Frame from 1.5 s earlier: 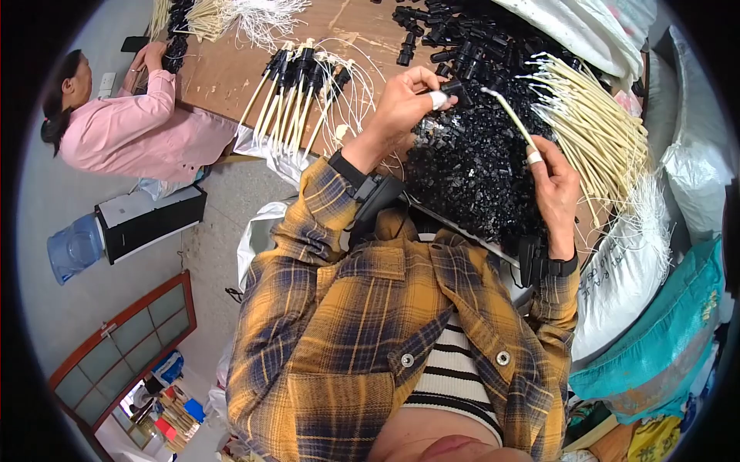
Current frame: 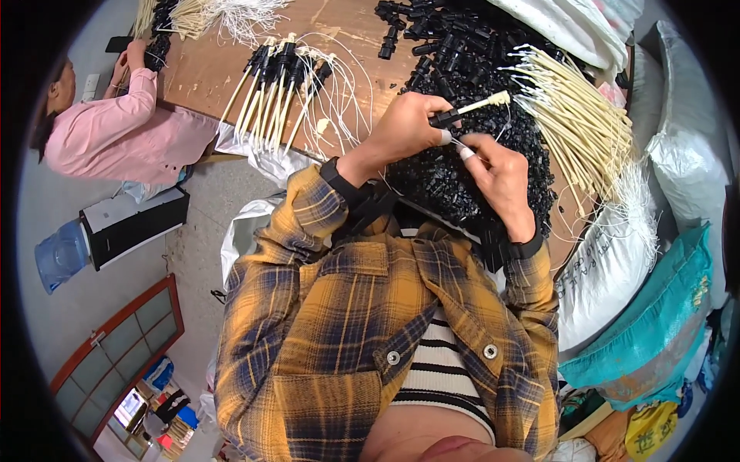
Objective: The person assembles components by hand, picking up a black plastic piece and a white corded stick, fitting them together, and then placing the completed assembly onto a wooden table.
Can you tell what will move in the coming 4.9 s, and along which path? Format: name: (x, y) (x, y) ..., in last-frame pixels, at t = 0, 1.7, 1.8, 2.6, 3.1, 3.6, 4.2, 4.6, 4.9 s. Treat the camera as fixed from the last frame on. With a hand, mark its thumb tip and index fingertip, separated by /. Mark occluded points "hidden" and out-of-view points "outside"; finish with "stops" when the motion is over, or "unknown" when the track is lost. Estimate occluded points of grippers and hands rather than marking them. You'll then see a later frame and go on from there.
cream stick with white cord: (449, 114) (441, 152) (442, 149) (449, 136) (438, 130) (427, 123) (253, 94) hidden hidden
black plastic sleeve: (443, 118) (467, 153) (466, 149) (457, 136) (458, 139) (462, 134) (269, 55) hidden hidden
left hand: (448, 130)/(454, 120) (401, 106)/(410, 96) (415, 113)/(425, 102) (454, 130)/(460, 126) (452, 135)/(471, 118) (445, 135)/(468, 124) (278, 60)/(270, 44) (407, 23)/(414, 16) (420, 30)/(422, 22)
right hand: (463, 152)/(468, 143) (480, 143)/(478, 145) (480, 142)/(477, 143) (467, 139)/(468, 133) (473, 148)/(467, 143) (462, 144)/(473, 140) (451, 145)/(451, 136) (399, 161)/(393, 129) (396, 160)/(392, 130)

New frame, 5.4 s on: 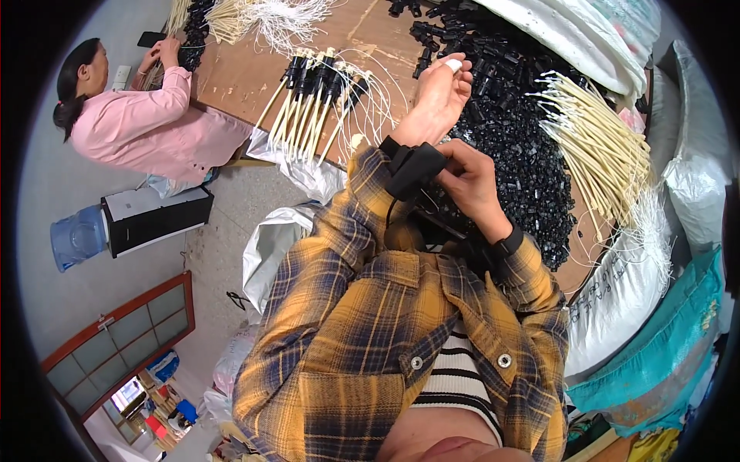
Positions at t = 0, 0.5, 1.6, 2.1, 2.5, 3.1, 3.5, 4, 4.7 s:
cream stick with white cord: hidden hidden hidden hidden (550, 144) (513, 181) (468, 162) (462, 142) (441, 150)
black plastic sleeve: hidden hidden hidden (451, 92) (465, 113) (485, 153) (509, 171) (471, 139) (481, 159)
left hand: (457, 59)/(461, 54) (444, 45)/(446, 44) (471, 73)/(482, 66) (447, 99)/(454, 91) (456, 118)/(476, 105) (466, 138)/(485, 144) (497, 167)/(516, 166) (478, 153)/(483, 142) (465, 168)/(491, 154)
right hand: (434, 168)/(432, 154) (425, 172)/(430, 143) (433, 172)/(441, 145) (587, 175)/(591, 170) (558, 161)/(557, 148) (505, 173)/(505, 156) (527, 174)/(526, 159) (486, 179)/(491, 167) (491, 170)/(489, 160)

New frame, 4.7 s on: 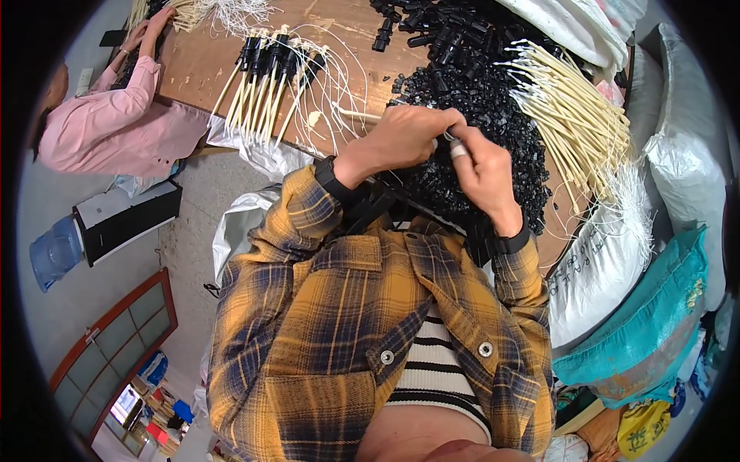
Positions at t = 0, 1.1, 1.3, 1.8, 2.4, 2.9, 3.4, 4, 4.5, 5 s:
cream stick with white cord: (402, 124) (428, 147) (427, 147) (426, 145) (429, 140) (418, 136) (420, 125) (435, 117) (425, 128) (429, 121)
black plastic sleeve: (445, 132) (453, 151) (452, 148) (451, 148) (453, 144) hidden hidden (452, 119) (449, 122) (447, 124)
left hand: (429, 141)/(457, 125) (383, 84)/(394, 75) (382, 87)/(389, 79) (390, 88)/(395, 85) (393, 88)/(399, 79) (466, 153)/(483, 147) (449, 127)/(464, 126) (449, 121)/(454, 107) (458, 144)/(473, 143) (444, 124)/(451, 119)
right hand: (456, 142)/(454, 132) (469, 148)/(462, 143) (469, 147)/(464, 142) (466, 140)/(460, 142) (466, 137)/(460, 138) (461, 140)/(449, 138) (459, 127)/(453, 128) stops

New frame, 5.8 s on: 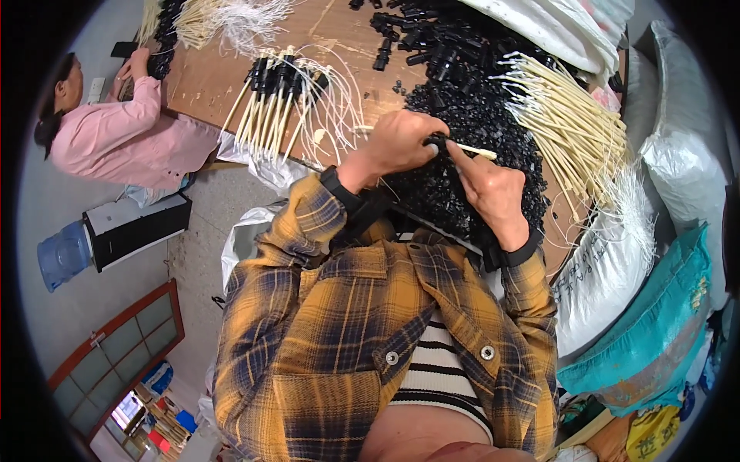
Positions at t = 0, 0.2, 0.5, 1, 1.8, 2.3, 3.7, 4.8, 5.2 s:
cream stick with white cord: (428, 139) (438, 144) (407, 140) (322, 118) (321, 130) (321, 130) (321, 130) hidden hidden
black plastic sleeve: (436, 140) (438, 143) (424, 146) (321, 102) (322, 96) stops
cream stick with white cord: hidden hidden hidden hidden hidden (486, 168) (398, 139) (424, 156) (432, 153)
black plastic sleeve: hidden hidden hidden hidden (446, 95) (443, 142) (441, 145) (453, 158) (463, 156)
left hand: (433, 147)/(446, 132) (438, 151)/(449, 136) (428, 147)/(437, 132) (347, 100)/(347, 90) (440, 100)/(453, 89) (433, 141)/(454, 138) (426, 146)/(446, 131) (373, 96)/(374, 89) (395, 91)/(401, 84)
right hand: (463, 163)/(454, 147) (470, 156)/(459, 141) (449, 150)/(453, 136) (482, 122)/(485, 106) (556, 154)/(559, 145) (480, 166)/(478, 151) (460, 154)/(457, 145) (469, 154)/(464, 150) (476, 150)/(472, 152)

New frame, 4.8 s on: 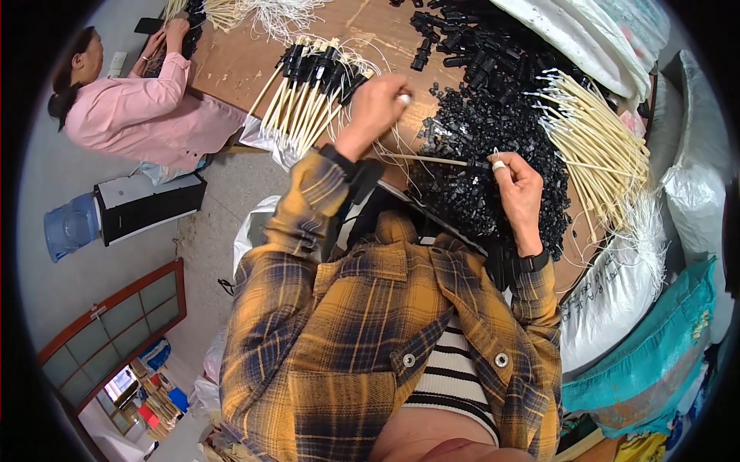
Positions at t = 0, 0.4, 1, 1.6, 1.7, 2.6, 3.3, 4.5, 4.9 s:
cream stick with white cord: (451, 162) (460, 159) (443, 149) (449, 136) (449, 141) (443, 147) (383, 113) hidden hidden
black plastic sleeve: (480, 166) (490, 165) (488, 151) (479, 147) (479, 157) (482, 153) (420, 99) hidden hidden
cream stick with white cord: hidden hidden hidden hidden hidden hidden hidden (526, 152) (499, 176)
black plastic sleeve: hidden hidden hidden hidden hidden hidden hidden (463, 122) (458, 147)
left hand: (403, 95)/(404, 89) (426, 92)/(432, 86) (483, 151)/(490, 128) (475, 146)/(495, 130) (478, 151)/(500, 133) (478, 159)/(490, 144) (416, 102)/(420, 92) (452, 126)/(481, 114) (455, 137)/(474, 141)
right hand: (496, 164)/(491, 159) (504, 160)/(499, 161) (494, 154)/(489, 153) (494, 159)/(500, 159) (496, 159)/(500, 159) (512, 175)/(506, 153) (514, 150)/(520, 134) (531, 165)/(530, 150) (509, 178)/(517, 160)

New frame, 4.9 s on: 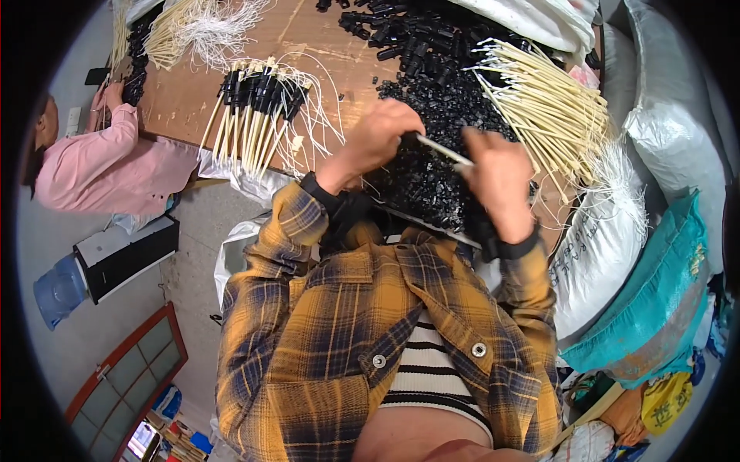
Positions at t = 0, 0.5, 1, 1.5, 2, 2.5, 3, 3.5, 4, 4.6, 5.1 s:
cream stick with white cord: (456, 157) (397, 123) (379, 133) (385, 147) (404, 148) (421, 149) (394, 142) (405, 135) (394, 131) (284, 116) hidden
black plastic sleeve: (408, 136) (419, 110) (411, 128) (420, 143) (434, 145) (446, 147) (442, 142) (438, 136) (423, 134) (315, 86) hidden
left hand: (404, 127)/(423, 127) (409, 122)/(415, 114) (399, 136)/(416, 118) (418, 157)/(438, 136) (417, 144)/(420, 143) (368, 76)/(375, 66) (446, 142)/(462, 132) (424, 127)/(430, 124) (417, 140)/(432, 123) (318, 86)/(316, 81) (404, 70)/(420, 61)
right hand: (467, 157)/(471, 137) (451, 158)/(456, 150) (448, 141)/(445, 131) (433, 154)/(430, 143) (433, 153)/(428, 144) (460, 144)/(458, 142) (452, 141)/(444, 136) (446, 140)/(447, 134) (456, 152)/(443, 138) (459, 123)/(461, 117) (520, 135)/(525, 130)

